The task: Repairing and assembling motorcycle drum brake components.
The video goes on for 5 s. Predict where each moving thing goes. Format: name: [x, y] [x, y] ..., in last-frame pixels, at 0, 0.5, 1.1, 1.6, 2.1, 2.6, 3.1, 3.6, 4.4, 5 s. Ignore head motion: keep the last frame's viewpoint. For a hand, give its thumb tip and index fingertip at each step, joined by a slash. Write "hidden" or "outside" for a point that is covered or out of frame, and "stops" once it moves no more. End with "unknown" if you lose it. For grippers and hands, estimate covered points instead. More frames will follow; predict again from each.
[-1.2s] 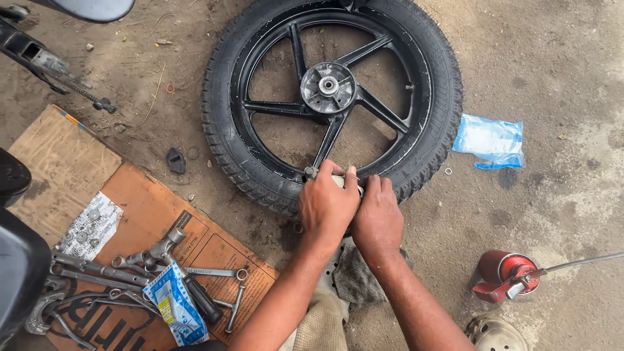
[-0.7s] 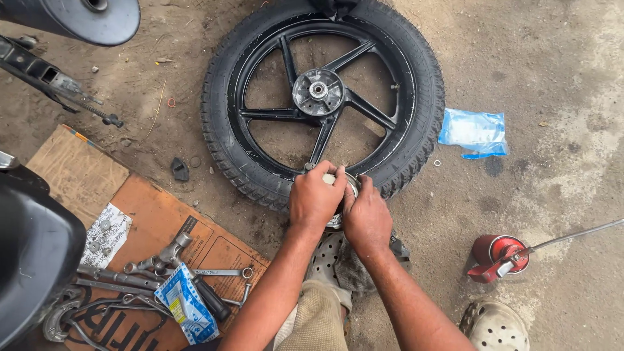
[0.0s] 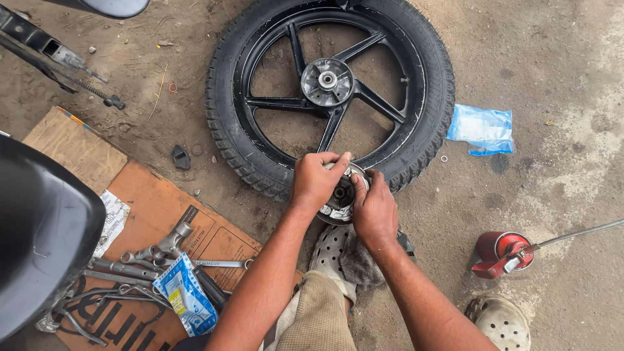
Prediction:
round metal drum brake plate with shoes: [340, 193] [338, 195] [339, 191] [343, 190] [340, 196] [342, 188] [347, 196] [353, 194] [369, 194] [371, 194]
left hand: [349, 155]/[342, 160] [345, 154]/[342, 168] [339, 151]/[328, 162] [337, 148]/[330, 150] [333, 151]/[327, 166] [336, 145]/[328, 159] [340, 151]/[335, 162] [350, 169]/[351, 162] [356, 198]/[352, 172] [365, 201]/[347, 150]
right hand: [356, 176]/[370, 172] [357, 178]/[368, 176] [357, 173]/[370, 171] [359, 172]/[371, 170] [355, 166]/[345, 186] [356, 160]/[346, 178] [360, 169]/[339, 181] [382, 172]/[378, 184] [384, 179]/[382, 175] [395, 174]/[386, 176]

